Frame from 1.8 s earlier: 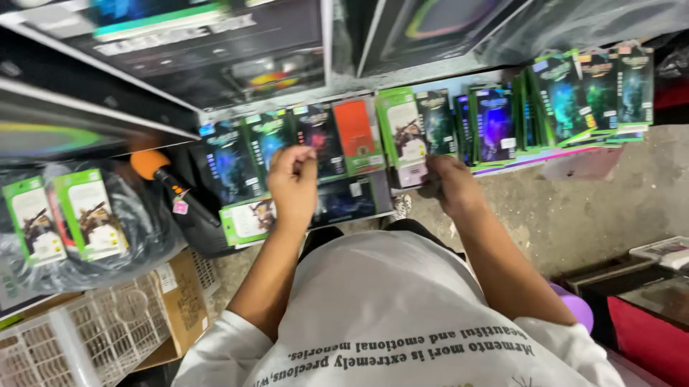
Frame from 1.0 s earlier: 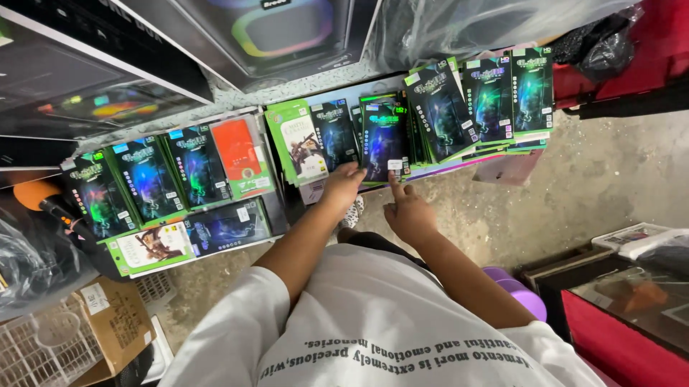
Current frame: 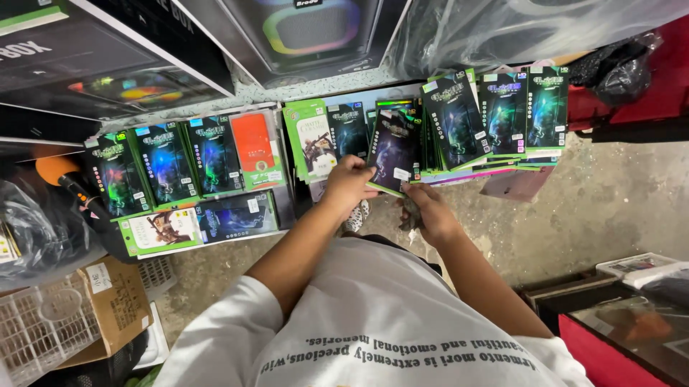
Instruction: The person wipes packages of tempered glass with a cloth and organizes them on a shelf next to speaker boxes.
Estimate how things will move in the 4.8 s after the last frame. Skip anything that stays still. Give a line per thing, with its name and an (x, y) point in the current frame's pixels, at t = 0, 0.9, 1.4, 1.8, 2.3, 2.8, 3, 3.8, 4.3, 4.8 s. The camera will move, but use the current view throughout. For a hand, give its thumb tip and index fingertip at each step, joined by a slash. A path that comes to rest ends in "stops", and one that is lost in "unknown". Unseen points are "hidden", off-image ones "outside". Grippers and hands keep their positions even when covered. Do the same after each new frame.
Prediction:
gray wiping cloth: (409, 213) (335, 114) (274, 147) (281, 194) (304, 232) (359, 196) (346, 189) (276, 151) (284, 171) (299, 229)
black holographic tempered glass package: (394, 154) (317, 177) (297, 185) (292, 172) (283, 163) (314, 168) (320, 173) (316, 203) (321, 192) (304, 175)
left hand: (374, 169)/(369, 166) (292, 156)/(324, 158) (252, 155)/(292, 144) (264, 154)/(290, 150) (252, 151)/(269, 143) (294, 161)/(286, 149) (298, 156)/(306, 140) (278, 163)/(330, 166) (281, 164)/(315, 159) (258, 158)/(307, 138)
right hand: (407, 186)/(403, 190) (351, 123)/(337, 98) (298, 162)/(271, 155) (303, 205)/(278, 204) (333, 233)/(311, 222) (337, 201)/(337, 182) (330, 211)/(331, 185) (306, 158)/(277, 145) (308, 193)/(283, 184) (325, 242)/(302, 239)

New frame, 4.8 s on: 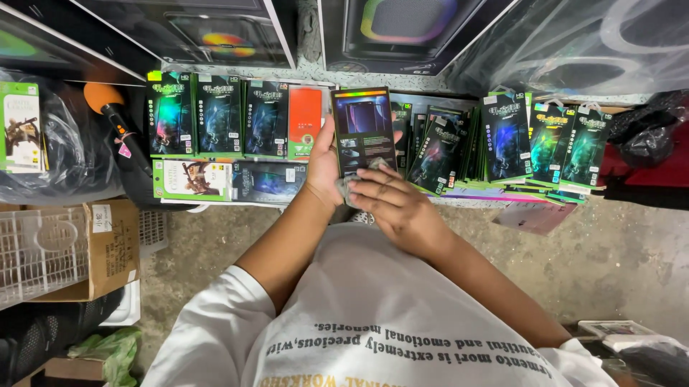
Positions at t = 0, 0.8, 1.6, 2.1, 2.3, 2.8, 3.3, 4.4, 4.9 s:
gray wiping cloth: (351, 187) (345, 182) (304, 188) (336, 190) (387, 198) (444, 205) (444, 212) (403, 126) (358, 158)
black holographic tempered glass package: (364, 140) (298, 152) (266, 183) (277, 183) stops
black holographic tempered glass package: (437, 156) (437, 156) (437, 156) (437, 156) (437, 156) (445, 160) (444, 165) (404, 177) (384, 150)
left hand: (325, 112)/(375, 106) (249, 149)/(247, 136) (232, 194)/(229, 191) (221, 179)/(218, 177) (281, 155)/(278, 151) (420, 170)/(413, 156) (419, 170)/(413, 171) (380, 144)/(405, 146) (345, 127)/(367, 130)
right hand: (371, 206)/(353, 197) (342, 172)/(343, 167) (298, 193)/(309, 177) (338, 177)/(340, 181) (391, 178)/(391, 180) (449, 196)/(454, 194) (448, 197)/(446, 192) (408, 152)/(402, 115) (377, 185)/(357, 161)

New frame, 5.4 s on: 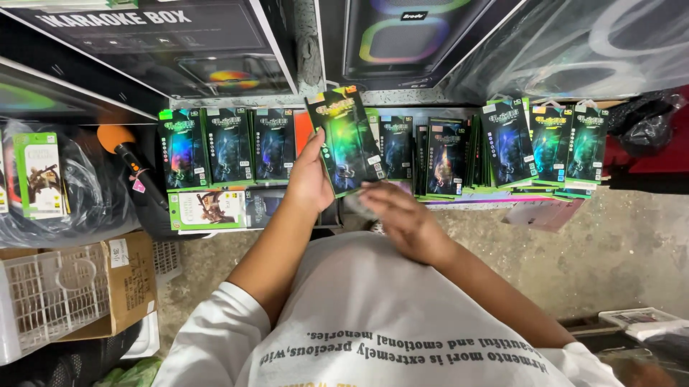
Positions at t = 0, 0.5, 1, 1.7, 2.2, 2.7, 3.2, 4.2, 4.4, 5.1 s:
gray wiping cloth: (361, 205) (396, 189) (357, 191) (343, 131) (323, 193) (362, 214) (399, 216) (439, 217) (452, 215) (446, 220)
black holographic tempered glass package: (346, 142) (359, 143) (358, 163) (361, 169) (345, 153) (342, 160) (392, 167) (401, 148) stops
left hand: (322, 130)/(336, 122) (336, 140)/(336, 130) (324, 139)/(376, 145) (329, 138)/(371, 150) (304, 132)/(360, 128) (327, 139)/(347, 140) (378, 178)/(371, 166) (393, 167)/(383, 155) (418, 171)/(413, 168) (398, 168)/(404, 174)
right hand: (385, 221)/(364, 201) (382, 182)/(389, 169) (353, 224)/(353, 190) (364, 145)/(340, 132) (350, 207)/(325, 199) (347, 223)/(358, 193) (403, 198)/(400, 196) (450, 203)/(445, 202) (464, 200)/(469, 197) (451, 201)/(450, 202)

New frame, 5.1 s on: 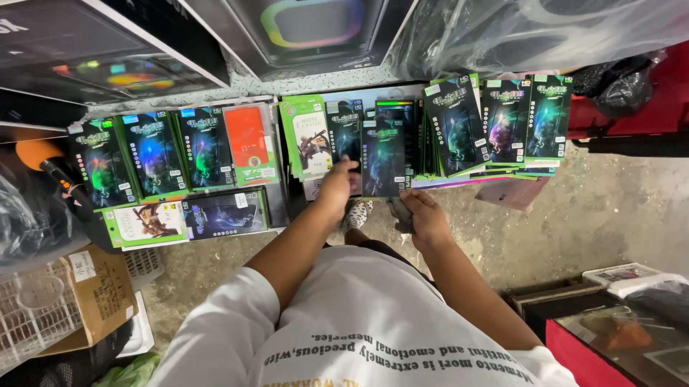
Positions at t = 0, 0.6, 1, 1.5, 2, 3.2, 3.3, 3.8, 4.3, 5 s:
gray wiping cloth: (402, 215) (389, 197) (308, 128) (278, 168) (273, 230) hidden hidden (269, 130) (223, 193) (280, 239)
black holographic tempered glass package: (383, 158) (322, 163) (317, 186) (306, 171) (286, 160) (261, 184) (260, 186) (273, 196) (256, 188) (231, 190)
left hand: (351, 161)/(361, 166) (291, 137)/(346, 145) (291, 156)/(340, 164) (272, 149)/(312, 147) (258, 139)/(303, 141) (245, 153)/(291, 156) (240, 155)/(289, 153) (240, 159)/(304, 159) (225, 165)/(271, 163) (230, 159)/(265, 148)
right hand: (405, 194)/(405, 195) (395, 177)/(381, 172) (331, 144)/(308, 121) (308, 184)/(278, 183) (303, 238)/(274, 239) (285, 237)/(281, 204) (282, 244)/(280, 210) (290, 145)/(260, 118) (261, 213)/(228, 204) (269, 245)/(259, 216)

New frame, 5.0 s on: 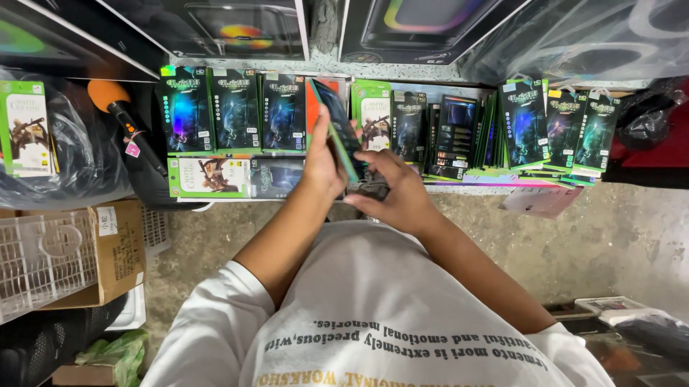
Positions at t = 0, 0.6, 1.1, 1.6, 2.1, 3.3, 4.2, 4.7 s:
gray wiping cloth: (369, 187) (384, 184) (359, 194) (337, 198) (315, 195) (311, 190) (317, 174) (177, 35)
black holographic tempered glass package: (336, 131) (343, 137) (329, 140) (304, 144) (279, 136) (251, 121) (217, 83) outside
left hand: (318, 111)/(345, 110) (330, 145)/(319, 121) (323, 185)/(320, 161) (296, 195)/(295, 159) (273, 191)/(264, 154) (246, 170)/(244, 153) (169, 113)/(174, 102) outside
right hand: (357, 192)/(354, 162) (386, 162)/(381, 155) (361, 172)/(357, 164) (340, 180)/(334, 173) (316, 181)/(312, 170) (313, 170)/(304, 148) (321, 147)/(305, 130) outside

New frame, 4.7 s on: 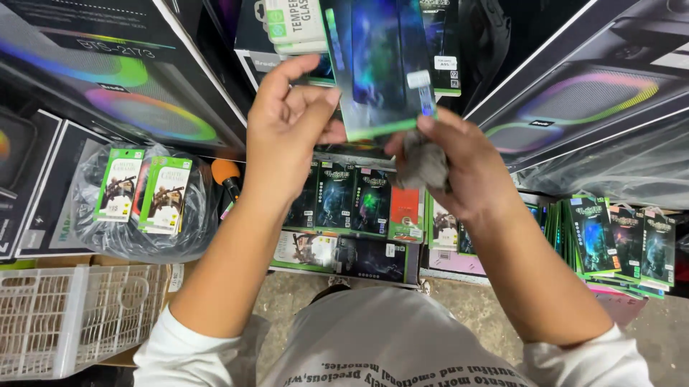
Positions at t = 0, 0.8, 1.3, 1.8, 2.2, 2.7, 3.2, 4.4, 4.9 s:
gray wiping cloth: (423, 163) (396, 128) (400, 129) (444, 140) (533, 216) hidden hidden (572, 202) (500, 223)
black holographic tempered glass package: (379, 59) (346, 9) (349, 10) (355, 31) stops
black holographic tempered glass package: (515, 232) (515, 232) (515, 232) (515, 232) (515, 232) (515, 232) (505, 234) (546, 248) (509, 232)
left hand: (331, 98)/(315, 60) (332, 69)/(317, 12) (331, 84)/(305, 22) (342, 80)/(302, 8) (459, 195)/(456, 181) (482, 242)/(479, 238) (484, 250)/(475, 250) (512, 215)/(551, 232) (477, 204)/(514, 215)
right hand: (425, 118)/(403, 128) (380, 69)/(361, 98) (382, 76)/(371, 107) (444, 96)/(422, 116) (545, 189)/(540, 188) (509, 278)/(531, 255) (505, 286)/(516, 259) (581, 214)/(576, 194) (514, 245)/(498, 228)

